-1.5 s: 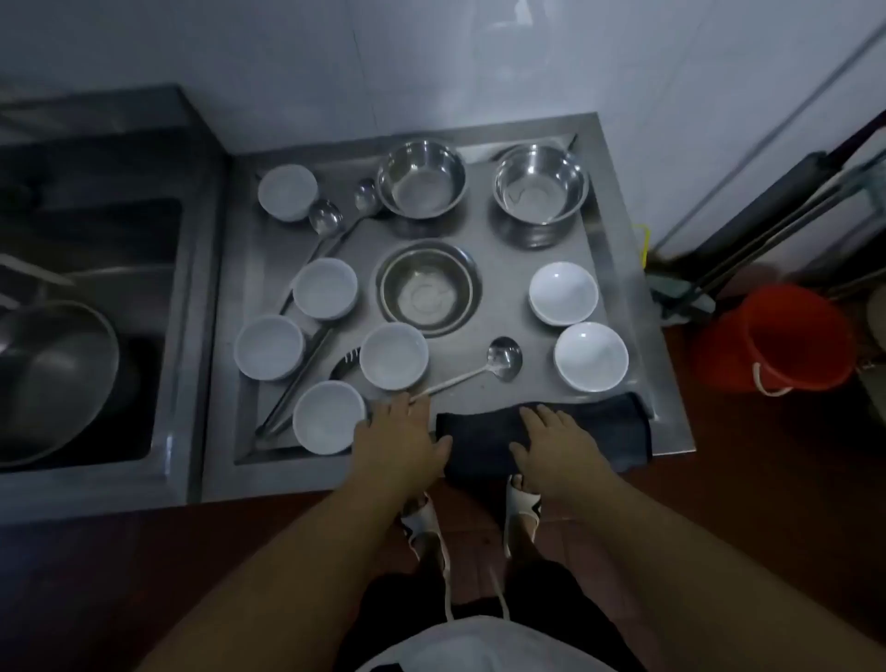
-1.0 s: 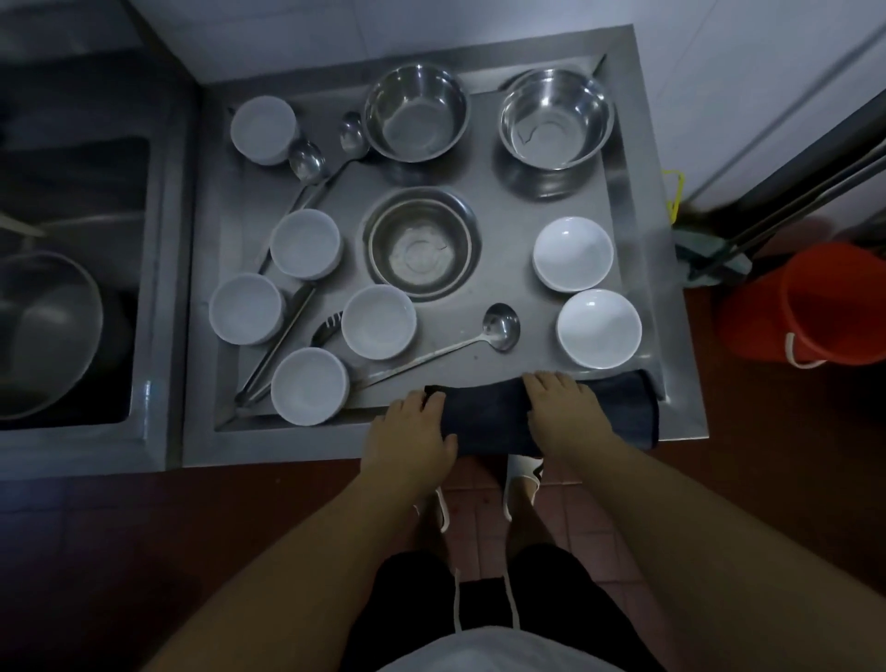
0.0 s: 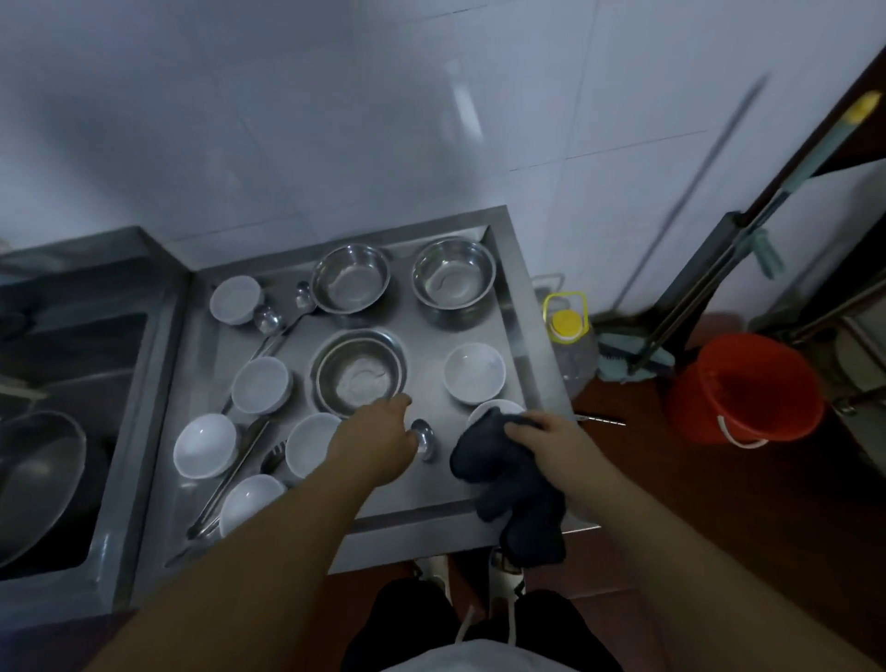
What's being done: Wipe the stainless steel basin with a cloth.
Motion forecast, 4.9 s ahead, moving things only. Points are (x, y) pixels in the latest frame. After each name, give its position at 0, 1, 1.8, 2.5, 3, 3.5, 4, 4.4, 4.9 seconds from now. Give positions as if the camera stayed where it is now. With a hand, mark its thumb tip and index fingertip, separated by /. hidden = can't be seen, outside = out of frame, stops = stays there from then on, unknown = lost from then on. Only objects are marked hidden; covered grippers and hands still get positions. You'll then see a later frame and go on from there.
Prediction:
dark cloth: (512, 481) (511, 321) (446, 265) (343, 269) (254, 403) (250, 313) (211, 390) (304, 311) (312, 292)
stainless steel basin: (453, 274) (453, 274) (409, 292) (354, 276) (279, 274) (257, 307) (285, 294) (288, 298) (280, 271)
left hand: (414, 427)/(407, 396) (428, 300)/(429, 307) (383, 301)/(391, 304) (321, 313)/(336, 288) (222, 280)/(217, 239) (191, 311)/(206, 282) (212, 320)/(223, 266) (244, 305)/(222, 251) (286, 337)/(238, 230)
right hand: (506, 429)/(500, 435) (548, 282)/(539, 276) (465, 224)/(449, 209) (343, 281)/(327, 247) (201, 295)/(182, 310) (255, 280)/(241, 272) (211, 324)/(169, 300) (308, 295)/(315, 268) (326, 167)/(254, 249)

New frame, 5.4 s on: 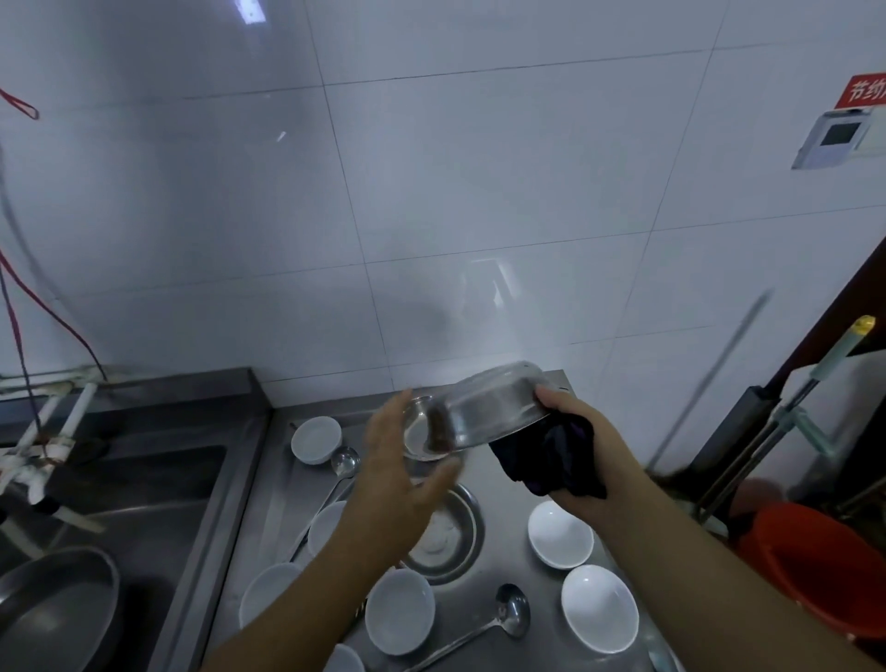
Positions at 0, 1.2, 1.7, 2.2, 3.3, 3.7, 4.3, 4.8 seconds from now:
dark cloth: (551, 454) (479, 409) (547, 413) (492, 461) (527, 457) (520, 443) (607, 488) (673, 530)
stainless steel basin: (485, 407) (479, 451) (485, 445) (467, 383) (480, 430) (531, 498) (523, 456) (583, 474)
left hand: (456, 452)/(424, 401) (459, 414)/(484, 422) (428, 398)/(459, 442) (436, 385)/(468, 388) (450, 386)/(478, 392) (502, 436)/(540, 441) (560, 513)/(568, 496) (613, 511)/(607, 482)
right hand: (527, 395)/(517, 409) (470, 451)/(451, 414) (545, 355)/(519, 356) (513, 422)/(471, 423) (534, 418)/(510, 405) (504, 399)/(504, 389) (591, 448)/(595, 452) (654, 495)/(665, 492)

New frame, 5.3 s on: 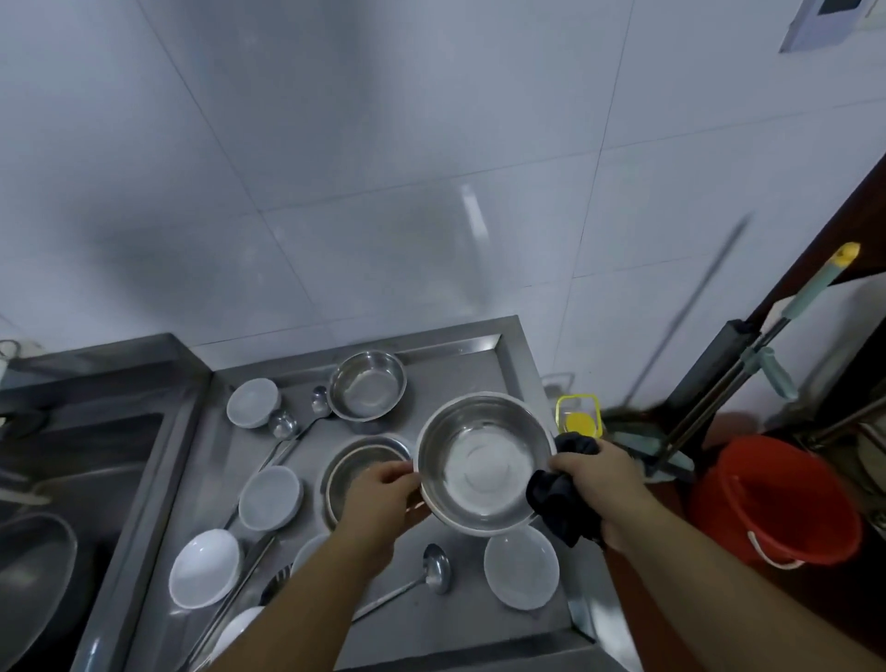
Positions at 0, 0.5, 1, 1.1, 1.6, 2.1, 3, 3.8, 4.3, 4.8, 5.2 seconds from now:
dark cloth: (563, 496) (516, 420) (506, 400) (504, 399) (507, 402) (440, 428) (437, 441) (353, 474) (233, 424) (160, 527) (213, 458)
stainless steel basin: (485, 463) (460, 390) (458, 376) (458, 374) (469, 375) stops
stainless steel basin: (367, 385) (367, 385) (367, 385) (367, 385) (367, 385) (367, 385) (360, 407) (390, 480) (216, 436) (198, 452) (266, 463)
left hand: (424, 481)/(431, 477) (423, 412)/(424, 406) (430, 397)/(429, 390) (431, 395)/(430, 389) (420, 407)/(417, 406) (354, 423)/(362, 433) (342, 432)/(345, 438) (308, 470)/(352, 467) (135, 455)/(181, 431) (105, 472)/(103, 406) (178, 461)/(181, 418)
right hand: (552, 467)/(557, 459) (511, 395)/(519, 398) (508, 384)/(513, 382) (507, 382)/(512, 380) (509, 386)/(515, 385) (441, 418)/(445, 416) (442, 402)/(432, 413) (352, 476)/(339, 412) (245, 427)/(235, 395) (143, 479)/(115, 483) (216, 409)/(193, 391)

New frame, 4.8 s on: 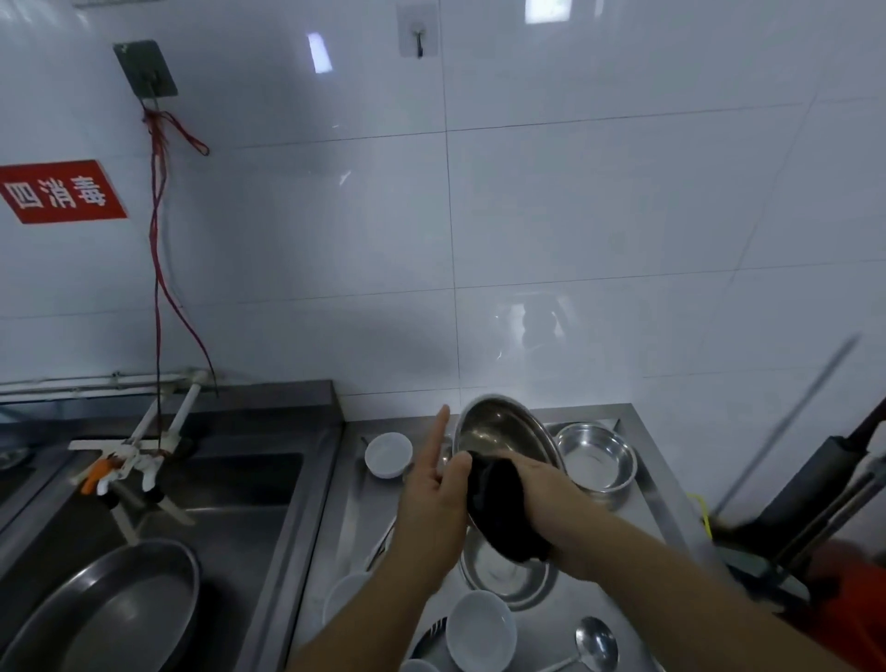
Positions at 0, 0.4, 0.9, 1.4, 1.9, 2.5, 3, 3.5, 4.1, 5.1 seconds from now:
dark cloth: (503, 506) (516, 462) (548, 482) (540, 453) (560, 473) (565, 492) (603, 455) (597, 474) (601, 456) (598, 410)
stainless steel basin: (507, 454) (554, 473) (562, 460) (555, 449) (576, 450) (568, 444) (553, 444) (541, 431) (501, 459) (557, 470)
left hand: (465, 454)/(453, 406) (498, 459)/(503, 424) (499, 444)/(507, 413) (506, 446)/(517, 414) (517, 434)/(526, 402) (521, 431)/(531, 391) (561, 488)/(582, 441) (492, 452)/(518, 456) (472, 409)/(494, 426) (510, 417)/(534, 446)
right hand: (488, 465)/(462, 466) (521, 422)/(503, 406) (529, 443)/(507, 450) (539, 433)/(518, 407) (539, 429)/(516, 428) (536, 446)/(522, 453) (582, 409)/(606, 437) (585, 419)/(591, 450) (593, 432)/(587, 405) (603, 388)/(580, 379)

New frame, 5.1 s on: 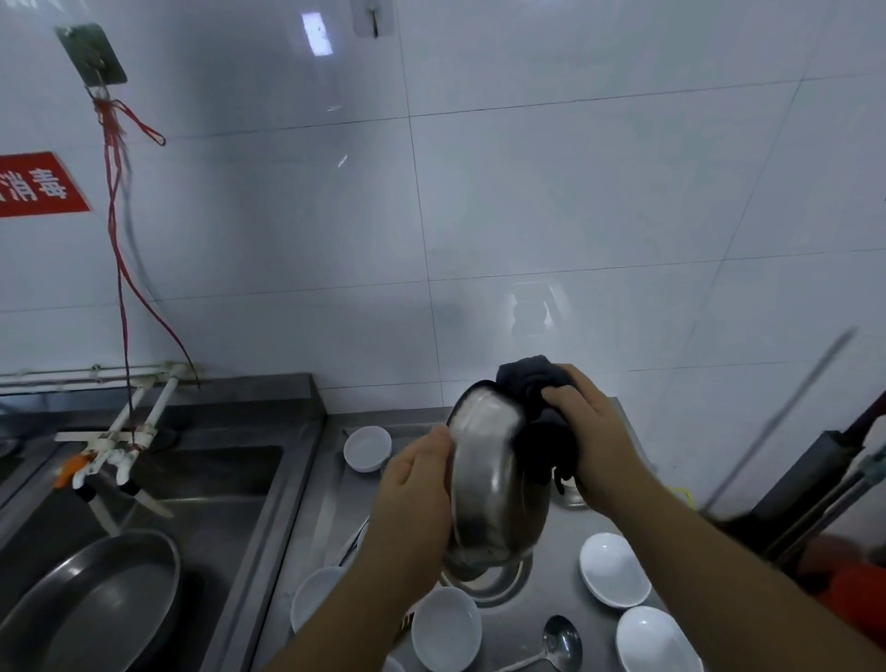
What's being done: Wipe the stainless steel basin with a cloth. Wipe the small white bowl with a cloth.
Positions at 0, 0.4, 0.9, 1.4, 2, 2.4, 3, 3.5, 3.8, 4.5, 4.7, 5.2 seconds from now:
dark cloth: (540, 416) (522, 477) (529, 458) (516, 448) (499, 496) (513, 514) (511, 552) (588, 549) (636, 522) (635, 461) (629, 465) (638, 477)
stainless steel basin: (494, 478) (474, 424) (493, 382) (513, 505) (482, 477) (459, 488) (452, 483) (522, 485) (567, 471) (584, 442) (580, 446) (575, 447)
left hand: (439, 425)/(469, 453) (426, 392)/(456, 436) (493, 416)/(525, 430) (495, 449)/(525, 469) (463, 463)/(493, 485) (492, 513)/(492, 533) (476, 548)/(480, 538) (462, 477)/(474, 476) (514, 475)/(523, 473) (541, 453)/(543, 442) (540, 455)/(541, 446) (549, 473)/(540, 469)
right hand: (546, 393)/(524, 382) (527, 436)/(500, 442) (531, 422)/(490, 423) (519, 417)/(514, 393) (514, 469)/(505, 454) (500, 443)/(502, 468) (500, 525)/(521, 526) (571, 515)/(582, 507) (629, 497)/(626, 492) (635, 449)/(633, 448) (628, 452)/(627, 453) (633, 463)/(646, 462)

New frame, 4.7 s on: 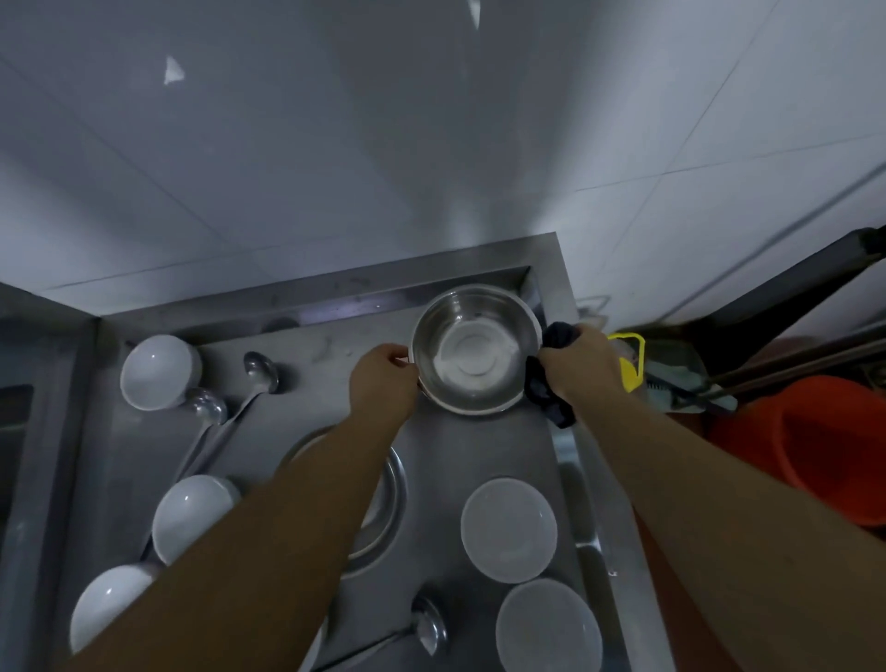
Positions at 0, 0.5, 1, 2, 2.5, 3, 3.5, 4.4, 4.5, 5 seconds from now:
dark cloth: (548, 377) (561, 396) (578, 493) outside outside outside outside outside hidden outside
small white bowl: (508, 529) (508, 529) (509, 531) (213, 668) outside outside hidden hidden hidden hidden
left hand: (413, 368)/(413, 355) (424, 398)/(416, 386) (475, 518)/(469, 495) (237, 618)/(283, 582) outside outside unknown
right hand: (550, 358)/(549, 355) (556, 374)/(577, 368) (567, 472)/(595, 466) outside/(281, 569) outside outside unknown

